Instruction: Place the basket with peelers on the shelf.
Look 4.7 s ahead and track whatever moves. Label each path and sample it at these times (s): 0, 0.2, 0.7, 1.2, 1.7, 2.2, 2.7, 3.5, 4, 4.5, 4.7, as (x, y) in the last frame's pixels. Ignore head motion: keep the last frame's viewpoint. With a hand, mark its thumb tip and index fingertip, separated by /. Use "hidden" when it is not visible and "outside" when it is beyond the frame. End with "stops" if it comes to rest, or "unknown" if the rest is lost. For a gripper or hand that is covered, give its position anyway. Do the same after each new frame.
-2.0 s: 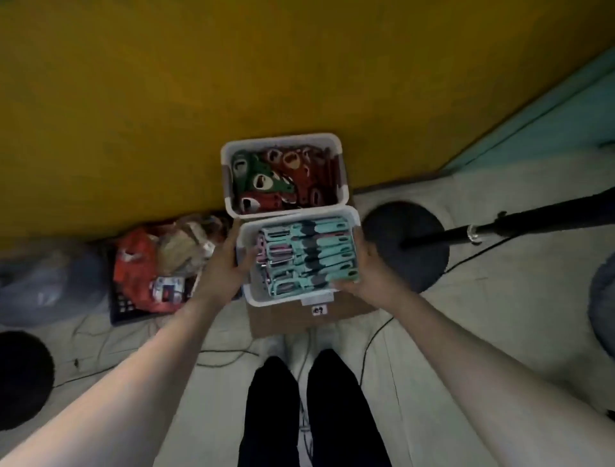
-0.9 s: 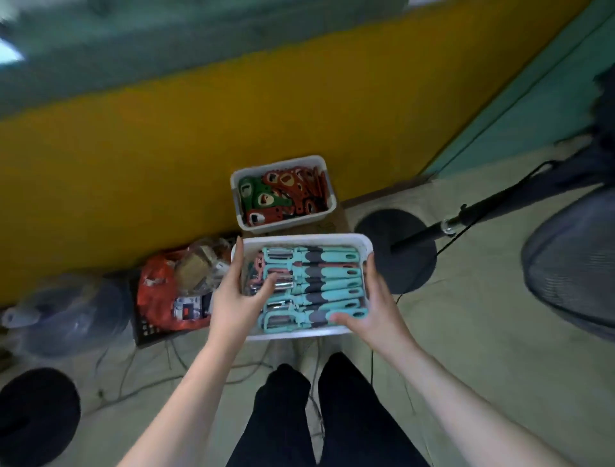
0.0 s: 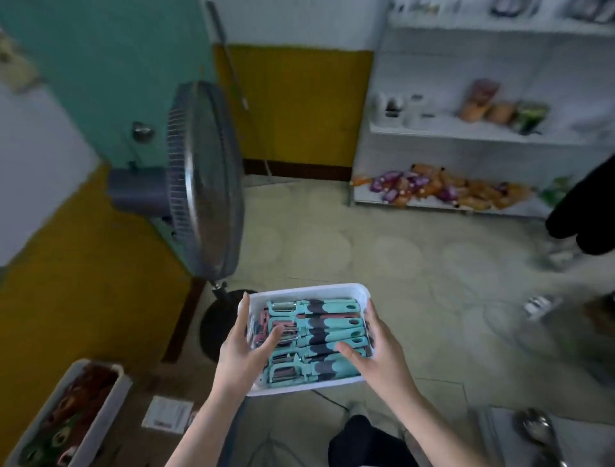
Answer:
white basket of teal peelers: (307, 339) (392, 304) (509, 260) (532, 181) (588, 144) outside outside outside outside outside outside
left hand: (284, 329)/(248, 290) (369, 288)/(336, 250) (488, 238)/(465, 210) (518, 163)/(510, 143) (581, 127)/(578, 114) outside outside outside outside outside outside
right hand: (337, 342)/(370, 294) (417, 314)/(448, 278) (526, 278)/(588, 256) (548, 188)/(594, 185) (602, 148)/outside outside outside outside outside outside outside

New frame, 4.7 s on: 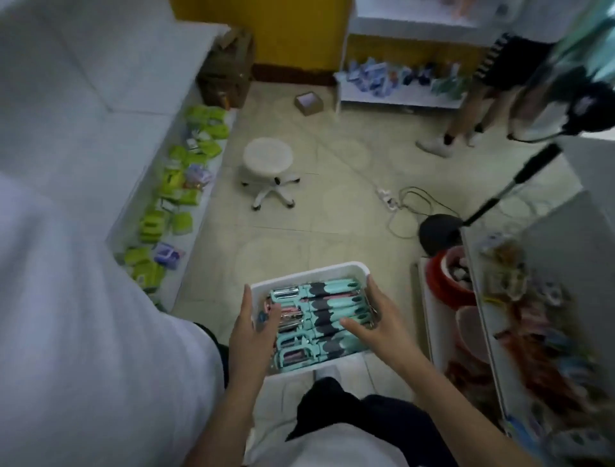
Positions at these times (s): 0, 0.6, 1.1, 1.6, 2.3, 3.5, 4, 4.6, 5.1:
white basket of teal peelers: (311, 320) (321, 211) (292, 106) (282, 55) (243, 26) (200, 28) (193, 29) (180, 22) (177, 24)
left hand: (278, 302)/(247, 282) (293, 191)/(264, 181) (265, 84)/(244, 83) (259, 30)/(241, 35) (222, 1)/(204, 10) (198, 10)/(177, 23) (203, 26)/(178, 17) (192, 25)/(167, 17) outside/(197, 2)
right hand: (339, 318)/(350, 279) (343, 201)/(352, 168) (306, 91)/(309, 66) (293, 36)/(294, 20) outside (208, 13)/(198, 5) (213, 24)/(195, 10) (200, 14)/outside outside

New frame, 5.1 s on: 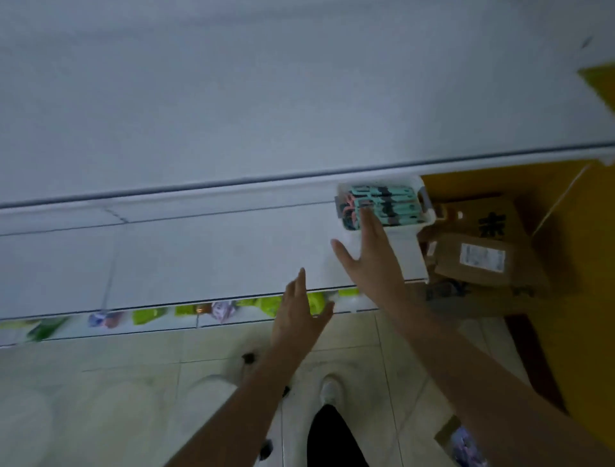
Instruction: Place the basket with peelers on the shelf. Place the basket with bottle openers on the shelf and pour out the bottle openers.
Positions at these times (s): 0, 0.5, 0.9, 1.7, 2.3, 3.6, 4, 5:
left hand: (331, 302)/(299, 268) outside unknown
right hand: (334, 240)/(366, 207) outside unknown

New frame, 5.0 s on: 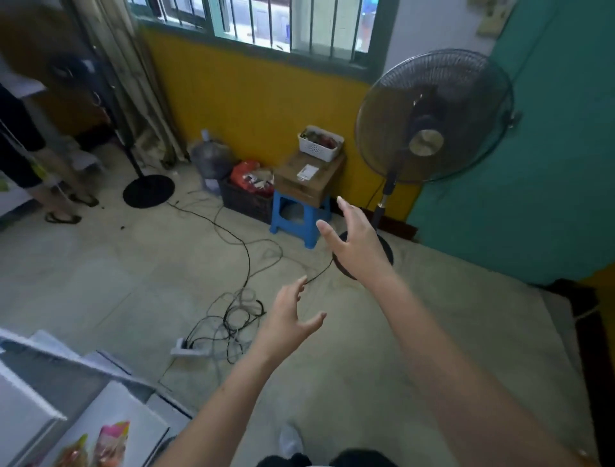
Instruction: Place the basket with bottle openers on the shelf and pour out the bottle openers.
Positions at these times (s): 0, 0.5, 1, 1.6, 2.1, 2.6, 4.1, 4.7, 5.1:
white basket of red and green bottle openers: (320, 143) (320, 143) (320, 143) (320, 143) (320, 143) (319, 139) (300, 127) (307, 217) (319, 308)
left hand: (326, 310)/(306, 273) (299, 177)/(287, 162) (297, 109)/(290, 99) (302, 99)/(299, 97) (309, 124)/(300, 123) (310, 128)/(303, 124) (283, 103)/(314, 91) (299, 182)/(349, 180) (323, 260)/(382, 283)
right hand: (319, 218)/(339, 193) (307, 124)/(321, 118) (314, 73)/(327, 75) (326, 78)/(339, 84) (329, 127)/(340, 130) (325, 132)/(343, 136) (288, 119)/(312, 130) (285, 198)/(283, 241) (291, 288)/(268, 353)

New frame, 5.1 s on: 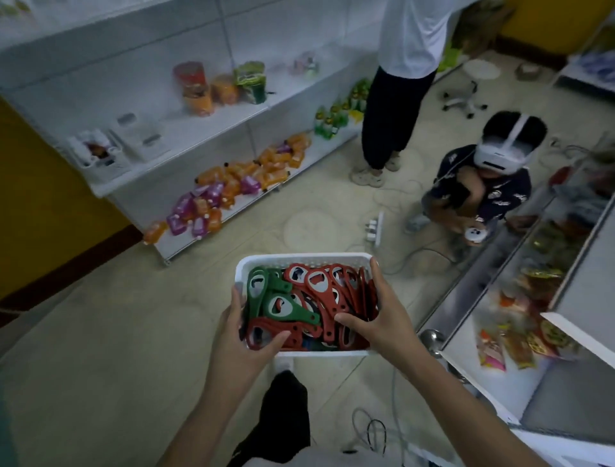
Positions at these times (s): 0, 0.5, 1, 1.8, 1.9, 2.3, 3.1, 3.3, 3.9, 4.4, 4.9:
white basket of red and green bottle openers: (307, 304) (338, 145) (406, 94) (465, 31) (472, 23) (498, 11) outside outside outside outside outside
left hand: (285, 335)/(237, 281) (318, 153)/(297, 119) (386, 100)/(377, 71) (451, 29)/(448, 15) (459, 19)/(455, 8) (487, 6)/outside outside outside outside outside outside
right hand: (335, 316)/(372, 256) (355, 153)/(401, 127) (419, 92)/(456, 85) (476, 29)/(510, 27) (483, 22)/(518, 17) (510, 5)/(543, 1) outside outside outside outside outside

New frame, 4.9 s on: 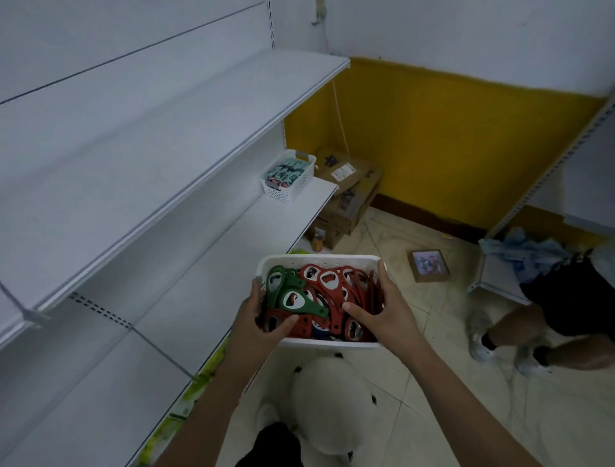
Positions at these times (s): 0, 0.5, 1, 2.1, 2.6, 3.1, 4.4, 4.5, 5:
white basket of teal peelers: (288, 176) (288, 176) (288, 176) (288, 176) (288, 172) (281, 182) (272, 190) (275, 186) (281, 176)
white basket of red and green bottle openers: (320, 300) (285, 213) (295, 202) (296, 214) (311, 199) (315, 195) stops
left hand: (295, 316)/(259, 275) (267, 227)/(241, 203) (287, 218)/(263, 204) (283, 222)/(269, 209) (278, 197)/(277, 185) (281, 199)/(276, 197) (281, 208)/(270, 202) (284, 204)/(273, 199) (288, 200)/(272, 189)
right hand: (342, 302)/(375, 257) (300, 208)/(321, 183) (306, 193)/(315, 177) (324, 199)/(326, 197) (340, 184)/(348, 183) (344, 181)/(344, 180) (323, 195)/(331, 190) stops

